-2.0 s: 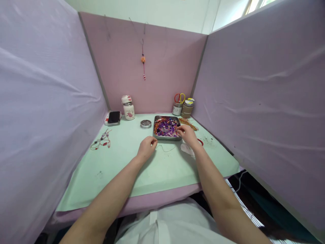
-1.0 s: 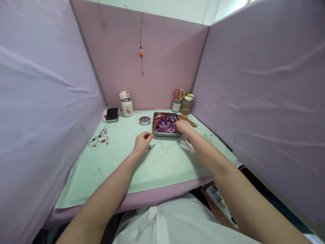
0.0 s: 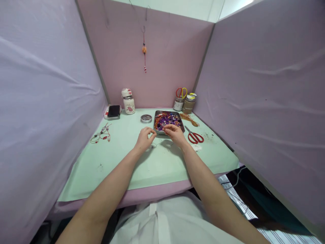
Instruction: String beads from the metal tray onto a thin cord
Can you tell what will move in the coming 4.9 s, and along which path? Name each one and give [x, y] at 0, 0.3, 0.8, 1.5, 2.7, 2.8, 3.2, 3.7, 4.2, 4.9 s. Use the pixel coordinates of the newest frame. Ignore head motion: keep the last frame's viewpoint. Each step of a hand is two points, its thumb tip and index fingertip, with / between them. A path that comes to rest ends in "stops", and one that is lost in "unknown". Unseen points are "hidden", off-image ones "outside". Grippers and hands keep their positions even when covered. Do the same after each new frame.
right hand: [165, 129]/[165, 128] [162, 132]/[163, 131] [161, 133]/[162, 132] stops

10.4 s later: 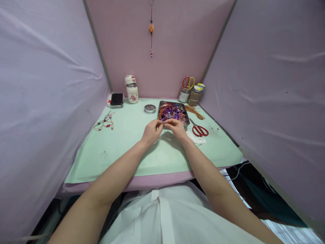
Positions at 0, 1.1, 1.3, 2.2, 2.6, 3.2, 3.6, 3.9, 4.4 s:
thin beading cord: [160, 130] [159, 131] [158, 132] [157, 136] stops
right hand: [164, 124]/[165, 123] [164, 124]/[163, 124] [164, 125]/[162, 124] [165, 130]/[163, 131] [166, 130]/[165, 131] [166, 125]/[163, 124] [164, 124]/[163, 124] stops

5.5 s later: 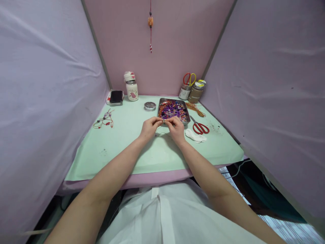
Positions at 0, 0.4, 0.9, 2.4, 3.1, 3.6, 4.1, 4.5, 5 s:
right hand: [167, 120]/[166, 123] [165, 121]/[165, 124] [168, 126]/[164, 128] [166, 121]/[163, 121] [164, 122]/[164, 124] [179, 117]/[176, 117] unknown

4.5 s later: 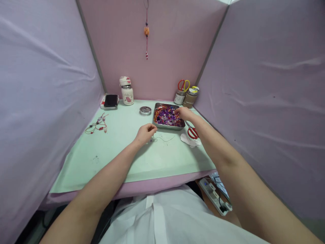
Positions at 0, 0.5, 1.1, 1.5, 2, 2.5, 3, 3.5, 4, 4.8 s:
small bead: hidden hidden hidden hidden [176, 118] [164, 124] [162, 128] stops
right hand: [179, 116]/[174, 115] [176, 121]/[174, 121] [176, 121]/[174, 121] [179, 118]/[176, 117] [180, 119]/[176, 119] [165, 125]/[165, 124] [162, 130]/[162, 129] stops

